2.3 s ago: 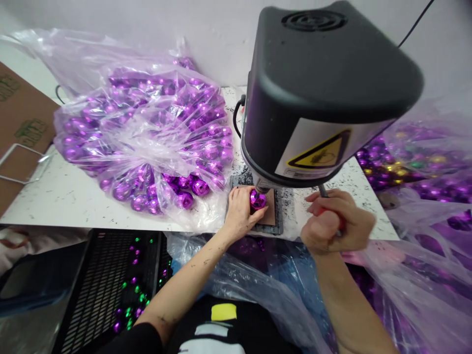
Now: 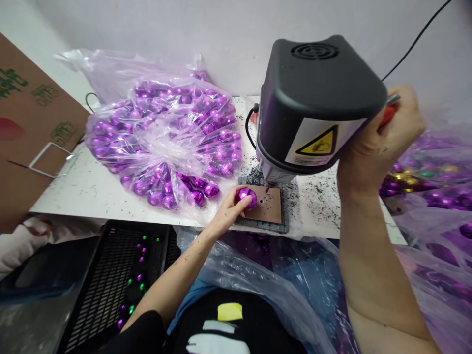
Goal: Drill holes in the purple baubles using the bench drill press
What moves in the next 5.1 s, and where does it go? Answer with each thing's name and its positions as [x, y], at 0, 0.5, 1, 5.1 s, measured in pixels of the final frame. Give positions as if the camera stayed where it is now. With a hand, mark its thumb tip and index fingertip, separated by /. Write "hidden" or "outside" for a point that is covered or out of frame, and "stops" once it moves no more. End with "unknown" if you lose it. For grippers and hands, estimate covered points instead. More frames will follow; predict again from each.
red-handled drill press lever: [388, 111] hidden hidden [379, 116]
shiny purple bauble: [247, 199] [261, 198] [264, 198] [261, 200]
left hand: [250, 195]/[248, 187] [269, 203]/[261, 187] [271, 204]/[266, 190] [269, 207]/[262, 188]

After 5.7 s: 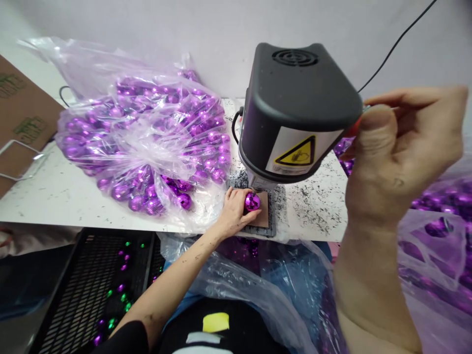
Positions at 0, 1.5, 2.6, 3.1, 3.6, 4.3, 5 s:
red-handled drill press lever: [355, 125] [324, 217] [369, 146] [369, 144] [367, 135] [364, 122] [364, 122]
shiny purple bauble: [252, 203] [254, 202] [238, 250] hidden hidden hidden hidden
shiny purple bauble: hidden hidden hidden hidden [201, 191] [234, 201] [247, 201]
left hand: [258, 209]/[254, 194] [259, 209]/[254, 194] [247, 267]/[246, 237] [214, 181]/[221, 176] [199, 194]/[207, 179] [231, 197]/[238, 190] [251, 205]/[247, 190]
right hand: [366, 109]/[361, 102] [306, 200]/[301, 202] [357, 120]/[343, 141] [351, 120]/[340, 140] unknown

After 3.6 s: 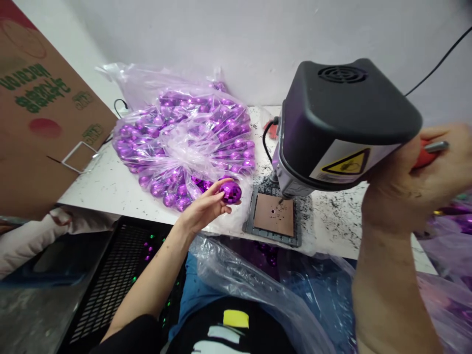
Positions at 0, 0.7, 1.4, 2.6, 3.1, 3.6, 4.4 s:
red-handled drill press lever: [422, 146] [418, 133] [418, 132] [378, 224] [366, 227] [354, 228] hidden
shiny purple bauble: [230, 193] [260, 205] [271, 206] [277, 208] [278, 208] [277, 208] [274, 248]
left hand: [229, 195]/[236, 182] [259, 201]/[263, 195] [276, 211]/[271, 196] [283, 215]/[277, 201] [283, 214]/[277, 201] [283, 214]/[277, 201] [283, 261]/[279, 228]

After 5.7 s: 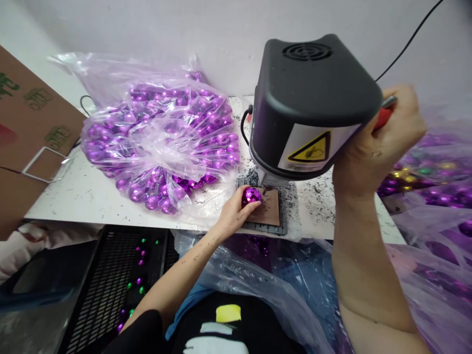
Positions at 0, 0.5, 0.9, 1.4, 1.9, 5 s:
red-handled drill press lever: hidden hidden hidden [348, 210] [340, 213] [391, 126]
shiny purple bauble: [252, 197] [262, 200] [263, 200] [262, 200] [263, 200] hidden
left hand: [258, 201]/[252, 188] [269, 206]/[263, 191] stops

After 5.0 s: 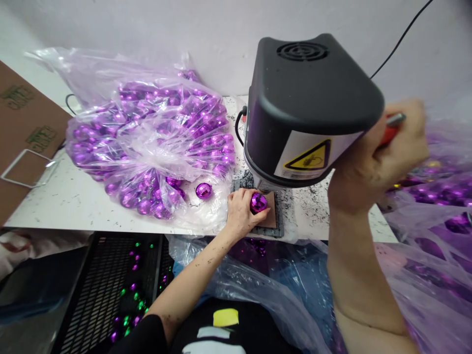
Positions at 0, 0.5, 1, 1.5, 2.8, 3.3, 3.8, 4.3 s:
red-handled drill press lever: [389, 131] [344, 215] [332, 218] [342, 214] [386, 120] [383, 119] [392, 136] [341, 214]
shiny purple bauble: [204, 191] [204, 191] [204, 191] [204, 191] [240, 210] [255, 204] stops
left hand: [267, 208]/[259, 196] [266, 208]/[258, 195] [267, 208]/[257, 195] [266, 208]/[258, 197] [244, 215]/[239, 199] [262, 209]/[255, 193] stops
right hand: [381, 117]/[350, 135] [319, 205]/[321, 200] [317, 208]/[313, 206] [324, 202]/[322, 192] [388, 98]/[355, 127] [393, 96]/[358, 130] [386, 121]/[352, 138] [321, 208]/[326, 196]

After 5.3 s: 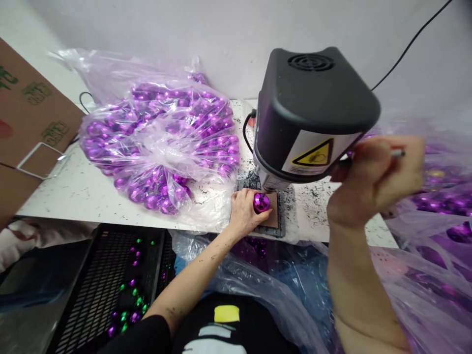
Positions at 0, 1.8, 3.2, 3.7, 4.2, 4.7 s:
red-handled drill press lever: [380, 153] hidden [375, 128] stops
shiny purple bauble: hidden [190, 210] [193, 213] [213, 210] [206, 216] [216, 196]
left hand: [269, 209]/[261, 196] [153, 183]/[152, 177] [184, 214]/[196, 207] [195, 212]/[211, 199] [219, 195]/[220, 177] [218, 204]/[214, 188]

